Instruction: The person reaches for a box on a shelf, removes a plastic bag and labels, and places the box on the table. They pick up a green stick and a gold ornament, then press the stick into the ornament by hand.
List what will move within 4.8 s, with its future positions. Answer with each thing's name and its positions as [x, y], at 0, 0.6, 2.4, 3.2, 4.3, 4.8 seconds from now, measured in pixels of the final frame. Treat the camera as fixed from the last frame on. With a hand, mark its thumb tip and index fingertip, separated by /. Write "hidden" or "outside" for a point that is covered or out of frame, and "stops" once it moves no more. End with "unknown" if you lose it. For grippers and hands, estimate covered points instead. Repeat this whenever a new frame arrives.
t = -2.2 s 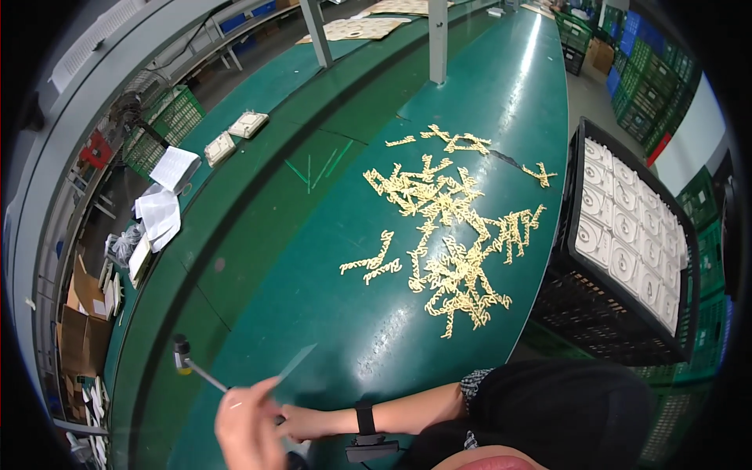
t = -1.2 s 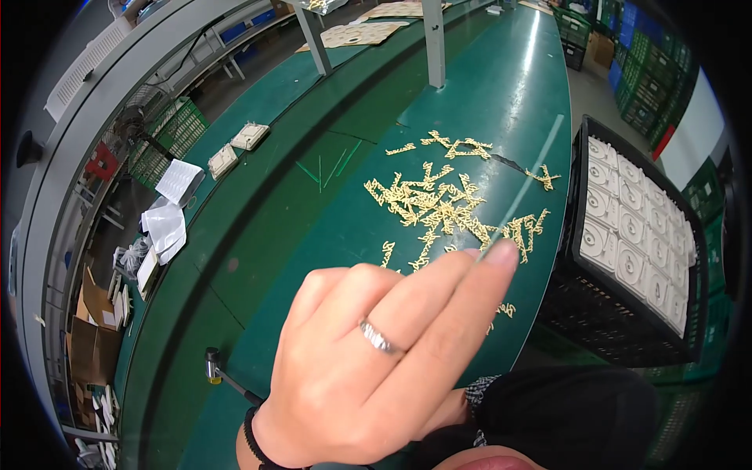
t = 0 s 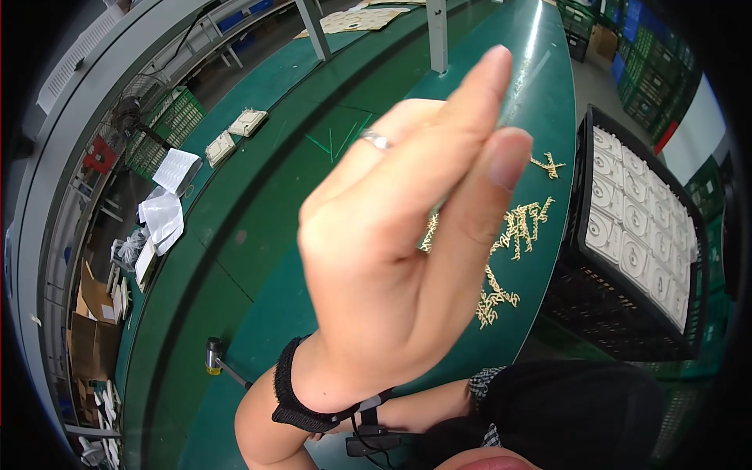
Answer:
thin green stick: [525, 80] [485, 97] hidden [434, 129] [437, 140] [437, 140]
left hand: [509, 173]/[501, 90] [482, 171]/[461, 114] [442, 166]/[434, 180] [439, 168]/[433, 180] [438, 175]/[428, 189] [439, 174]/[428, 185]
right hand: [282, 425]/[288, 426] [284, 418]/[297, 422] [282, 424]/[304, 428] stops

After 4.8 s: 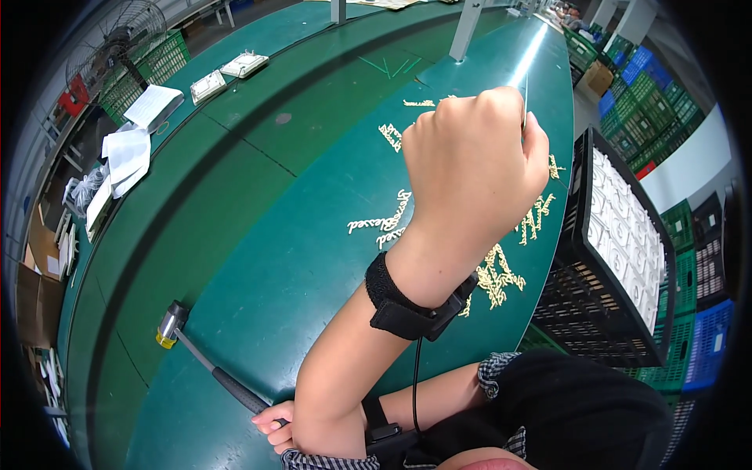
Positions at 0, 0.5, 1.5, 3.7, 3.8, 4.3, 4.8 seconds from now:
thin green stick: [526, 94] [522, 97] [224, 391] hidden hidden [245, 396] [247, 394]
left hand: [519, 127]/[504, 136] [518, 126]/[502, 134] [219, 425]/[230, 431] unknown
right hand: [255, 421]/[280, 424] [256, 422]/[278, 426] [557, 33]/[571, 33] [568, 74]/[563, 49] [572, 66]/[560, 41] [621, 209]/[608, 167] [485, 247]/[500, 198]

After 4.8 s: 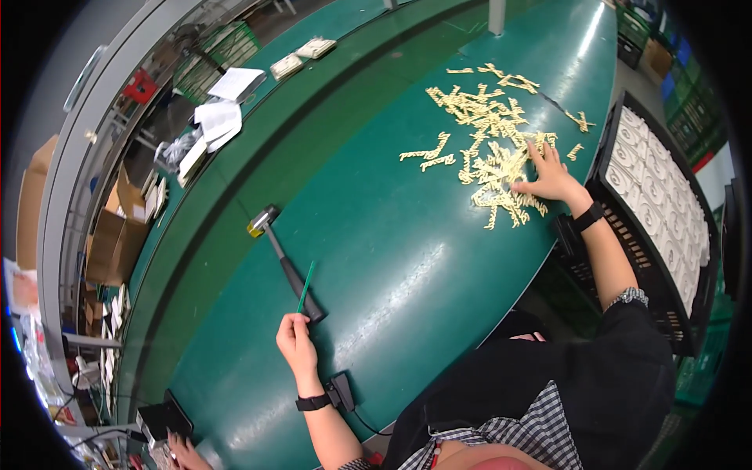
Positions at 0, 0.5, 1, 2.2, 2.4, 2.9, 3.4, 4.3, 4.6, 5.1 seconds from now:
thin green stick: [307, 288] [309, 287] [304, 289] [303, 299] [293, 300] [311, 282] [320, 278] [322, 275] stops
gold word ornament: hidden hidden [544, 145] [299, 247] [302, 249] [315, 256] [319, 244] [346, 242] stops
left hand: [297, 313]/[307, 323] [300, 314]/[308, 322] [297, 315]/[306, 324] [291, 314]/[302, 322] [283, 313]/[294, 320] [303, 297]/[312, 299] [310, 299]/[318, 298] [318, 294]/[323, 297] stops
right hand: [516, 186]/[531, 147] [533, 137]/[532, 124] [536, 146]/[539, 140] [306, 271]/[308, 264] [305, 266]/[310, 263] [324, 267]/[323, 258] [332, 257]/[332, 250] [336, 248]/[339, 240] stops

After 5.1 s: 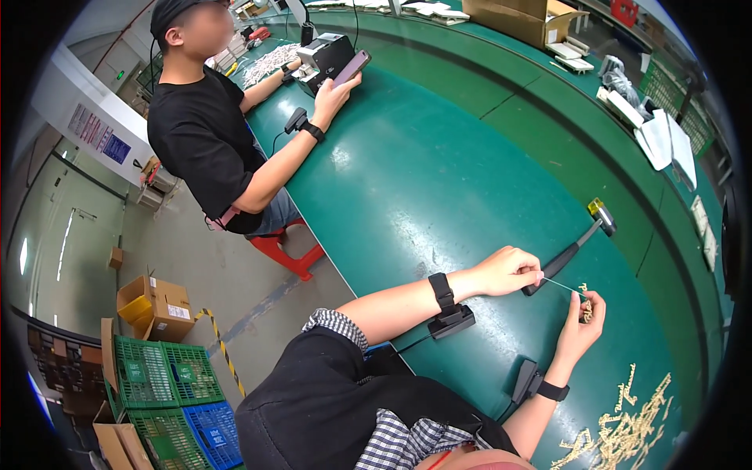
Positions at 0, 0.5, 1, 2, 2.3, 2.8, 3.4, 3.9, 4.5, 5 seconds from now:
gold word ornament: [585, 304] [585, 304] [586, 303] [595, 297] [595, 294] [596, 293] [594, 293] [594, 296] [593, 297] [589, 292]
right hand: [579, 294]/[585, 294] [577, 296]/[583, 297] [583, 294]/[585, 293] [589, 297]/[598, 285] [584, 297]/[601, 283] [582, 298]/[602, 285] [581, 298]/[600, 282] [582, 298]/[601, 284] [583, 299]/[600, 287] [579, 295]/[593, 282]

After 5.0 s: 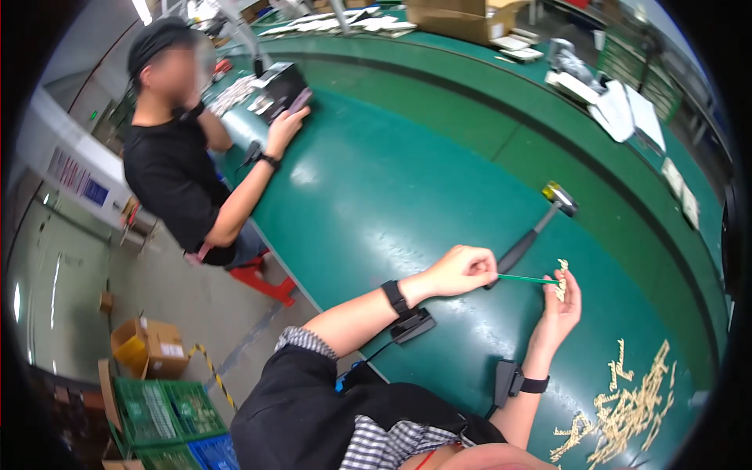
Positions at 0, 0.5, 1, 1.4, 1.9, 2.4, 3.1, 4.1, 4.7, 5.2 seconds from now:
left hand: [499, 281]/[494, 281] [500, 276]/[492, 278] [504, 279]/[497, 278] [507, 272]/[502, 276] [504, 274]/[500, 278] [506, 273]/[500, 278] [506, 273]/[500, 276] [508, 273]/[501, 277] [506, 270]/[500, 273] [503, 265]/[503, 268]
right hand: [551, 284]/[565, 270] [558, 290]/[571, 279] [556, 287]/[568, 276] [556, 286]/[566, 275] [555, 287]/[565, 278] [553, 284]/[561, 275] [554, 288]/[568, 271] [558, 285]/[556, 280] [564, 283]/[553, 277] [567, 285]/[558, 277]

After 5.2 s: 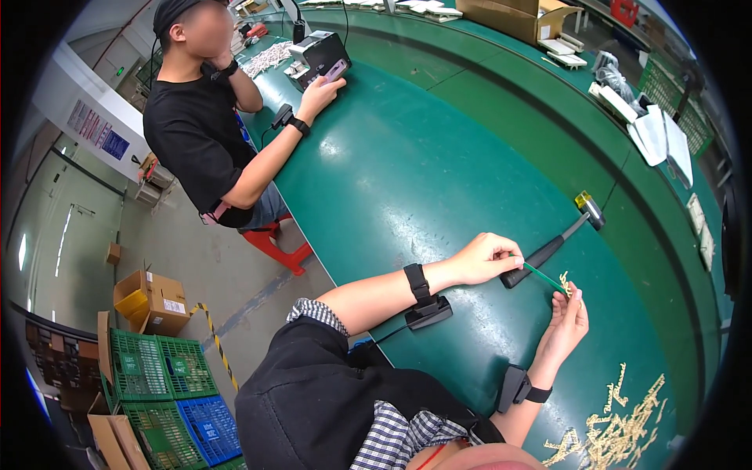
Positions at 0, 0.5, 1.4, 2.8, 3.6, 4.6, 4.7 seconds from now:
gold word ornament: [565, 283] [561, 289] [571, 285] [550, 284] [552, 273] [544, 276] [546, 278]
left hand: [519, 263]/[518, 266] [517, 257]/[517, 261] [517, 263]/[520, 268] [523, 278]/[520, 280] [526, 269]/[524, 271] [527, 277]/[527, 276] [527, 278]/[528, 276]
right hand: [579, 293]/[570, 283] [575, 293]/[572, 281] [574, 295]/[567, 282] [553, 287]/[547, 290] [551, 276]/[544, 284] [546, 278]/[539, 277] [545, 281]/[539, 280]

